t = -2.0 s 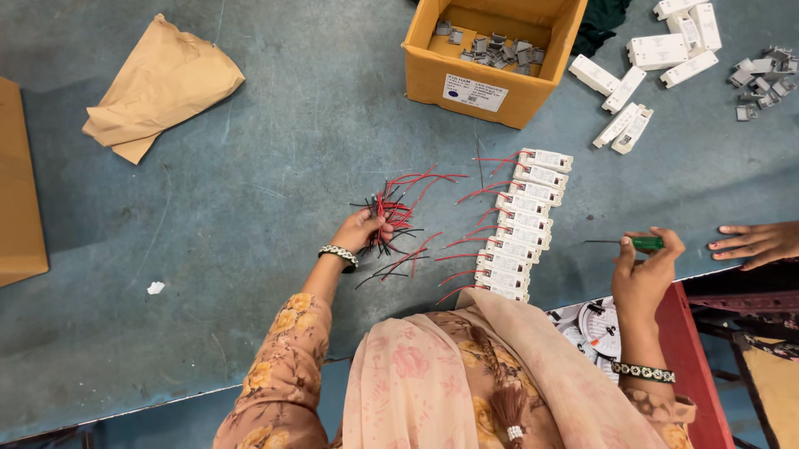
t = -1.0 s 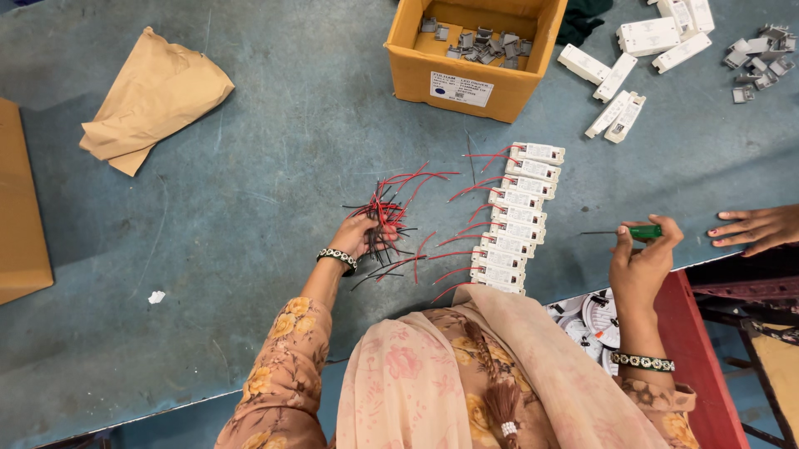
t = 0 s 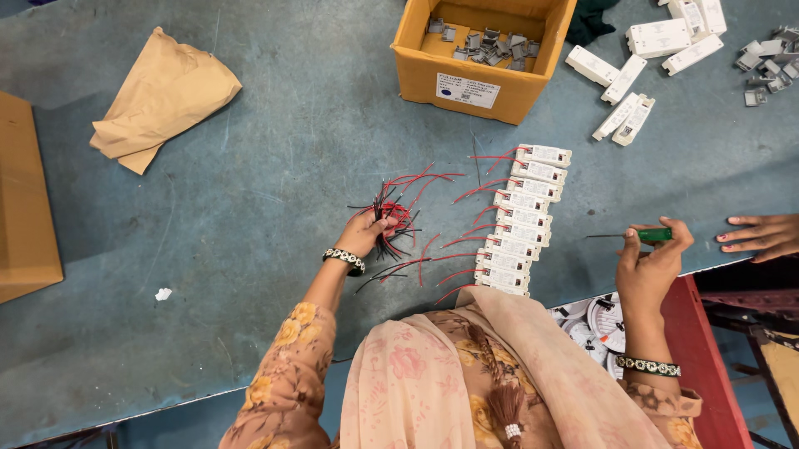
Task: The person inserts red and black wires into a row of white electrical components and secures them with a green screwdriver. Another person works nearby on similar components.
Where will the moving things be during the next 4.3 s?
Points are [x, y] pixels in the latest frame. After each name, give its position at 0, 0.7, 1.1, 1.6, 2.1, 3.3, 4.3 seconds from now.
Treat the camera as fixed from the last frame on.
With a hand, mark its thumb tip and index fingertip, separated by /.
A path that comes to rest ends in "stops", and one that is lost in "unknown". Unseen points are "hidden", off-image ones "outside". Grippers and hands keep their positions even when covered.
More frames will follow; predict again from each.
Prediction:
green-handled screwdriver: [640, 234] [642, 234] [455, 230] [437, 244] [475, 231] [516, 262] [513, 256]
bunch of black wires: [380, 224] [377, 222] [393, 225] [405, 226] [389, 228] [496, 198] [484, 185]
left hand: [383, 221]/[393, 223] [372, 208]/[381, 203] [393, 210]/[401, 205] [410, 213]/[416, 208] [391, 215]/[399, 215] [507, 206]/[511, 209] [495, 190]/[503, 196]
right hand: [631, 229]/[661, 222] [632, 227]/[665, 220] [430, 239]/[444, 218] [423, 243]/[428, 239] [460, 231]/[472, 237] [525, 233]/[502, 221] [524, 224]/[492, 219]

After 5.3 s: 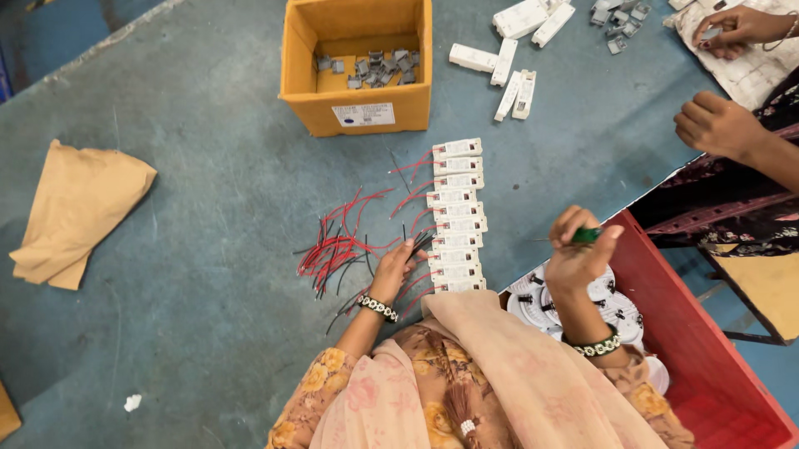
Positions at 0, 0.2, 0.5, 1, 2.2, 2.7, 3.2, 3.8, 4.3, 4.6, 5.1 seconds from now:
green-handled screwdriver: [576, 237] [537, 239] [538, 234] [515, 268] [470, 269] [468, 268] [463, 271] [456, 275] [454, 279] [467, 270] [458, 273]
bunch of black wires: [416, 247] [415, 255] [423, 264] [416, 260] [423, 273] stops
left hand: [405, 239]/[423, 255] [423, 253]/[420, 259] [435, 267]/[428, 263] [425, 267]/[416, 262] [430, 277]/[419, 273] stops
right hand: [612, 225]/[569, 241] [538, 233]/[534, 251] [524, 223]/[522, 236] [497, 273]/[502, 265] [472, 273]/[485, 253] [466, 272]/[479, 251] [457, 268]/[469, 266] [449, 267]/[460, 266] [448, 272]/[460, 272] [457, 263]/[471, 258] [450, 266]/[462, 262]

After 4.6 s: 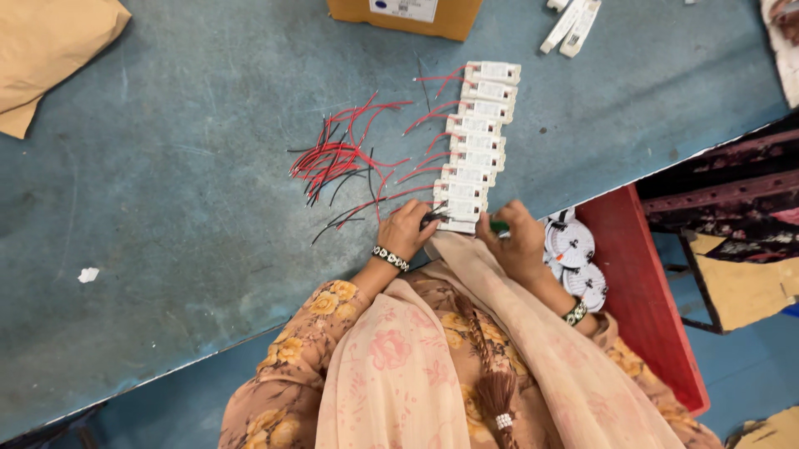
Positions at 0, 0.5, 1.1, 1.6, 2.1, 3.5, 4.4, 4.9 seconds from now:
green-handled screwdriver: [489, 226] [478, 228] [491, 221] [507, 203] [502, 201] [485, 209] [482, 215] [489, 215]
bunch of black wires: [431, 217] [430, 216] [428, 213] [440, 193] [433, 196] [434, 204] stops
left hand: [436, 223]/[426, 216] [437, 222]/[426, 215] [443, 215]/[434, 210] [446, 197]/[451, 198] [441, 203]/[435, 194] [440, 208]/[429, 199] stops
right hand: [477, 216]/[498, 215] [469, 217]/[487, 217] [480, 215]/[501, 213] [497, 197]/[520, 193] [492, 197]/[514, 192] [476, 199]/[492, 200] [474, 205]/[491, 208] [481, 202]/[501, 204]

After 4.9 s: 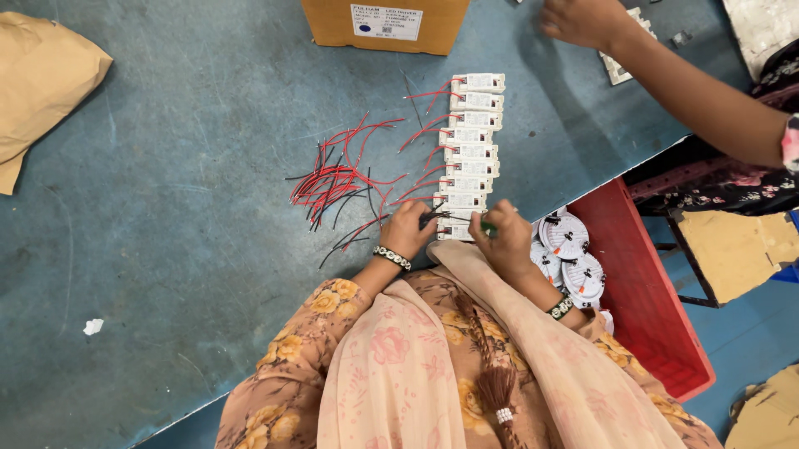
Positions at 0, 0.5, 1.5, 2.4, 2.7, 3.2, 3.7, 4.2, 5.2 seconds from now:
green-handled screwdriver: [481, 224] [501, 203] [498, 200] [493, 198] [489, 203] [482, 208] [516, 190] [508, 183] [501, 186]
bunch of black wires: [428, 216] [436, 206] [433, 202] [434, 199] [435, 196] [435, 196] [418, 181] [446, 178] [441, 178]
left hand: [436, 218]/[427, 213] [445, 207]/[443, 202] [438, 206]/[431, 198] [441, 204]/[432, 197] [442, 201]/[430, 195] [443, 201]/[429, 197] [415, 183]/[412, 187] [455, 184]/[448, 177] [450, 181]/[438, 177]
right hand: [472, 212]/[491, 213] [495, 198]/[517, 193] [489, 193]/[510, 189] [484, 193]/[504, 190] [479, 197]/[499, 196] [475, 200]/[493, 202] [508, 185]/[531, 182] [504, 178]/[525, 173] [493, 181]/[516, 178]

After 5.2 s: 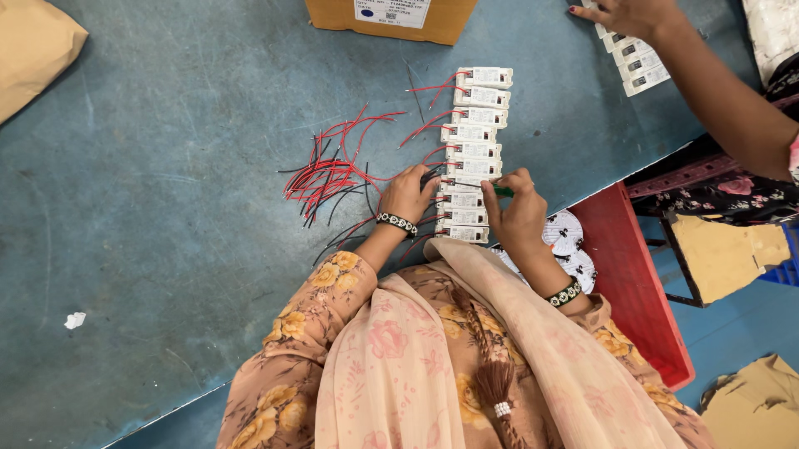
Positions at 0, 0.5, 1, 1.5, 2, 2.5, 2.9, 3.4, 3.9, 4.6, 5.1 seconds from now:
green-handled screwdriver: [491, 188] [489, 190] [483, 191] [483, 194] [513, 182] [536, 183] [524, 178] [519, 180] [507, 186] [503, 193] [540, 173]
bunch of black wires: [429, 176] [432, 176] [434, 176] [434, 176] [435, 178] [419, 152] [448, 172] [451, 174] [457, 173] [465, 168] [446, 153]
left hand: [439, 179]/[427, 174] [440, 179]/[427, 175] [444, 179]/[431, 176] [441, 180]/[430, 176] [444, 179]/[435, 178] [423, 159]/[419, 159] [456, 179]/[449, 171] [455, 179]/[450, 173] [456, 180]/[454, 173] [462, 175]/[459, 168] [453, 155]/[449, 158]
right hand: [483, 182]/[506, 181] [480, 183]/[502, 182] [474, 184]/[494, 185] [475, 185]/[497, 186] [509, 177]/[533, 174] [535, 177]/[556, 172] [520, 171]/[544, 167] [510, 175]/[532, 171] [497, 180]/[519, 180] [491, 185]/[511, 189] [536, 166]/[561, 164]

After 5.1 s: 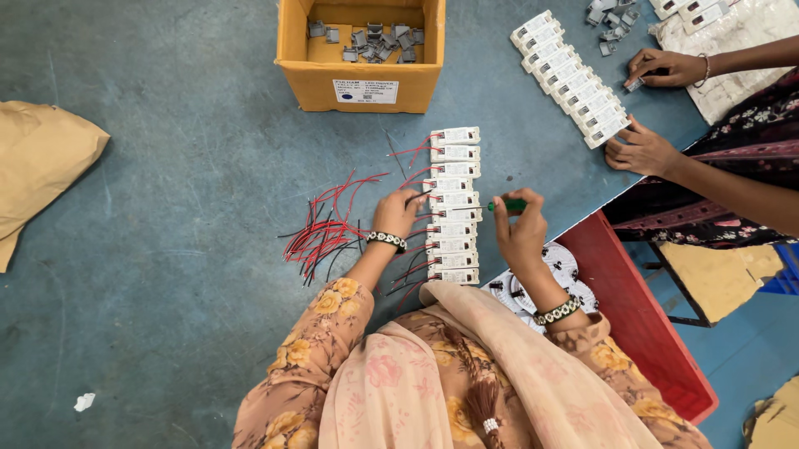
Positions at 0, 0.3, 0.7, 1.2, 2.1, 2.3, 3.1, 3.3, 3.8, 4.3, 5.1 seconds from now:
green-handled screwdriver: [497, 206] [486, 199] [478, 197] [473, 196] [470, 195] [470, 194] [467, 199] [467, 201] [465, 203] [475, 188] [462, 186]
right hand: [493, 200]/[513, 196] [483, 195]/[503, 189] [474, 191]/[493, 186] [470, 190]/[490, 185] [462, 190]/[480, 184] [461, 191]/[479, 186] [458, 194]/[475, 189] [457, 196]/[474, 191] [457, 199]/[474, 193] [470, 185]/[490, 178] [456, 181]/[474, 176]

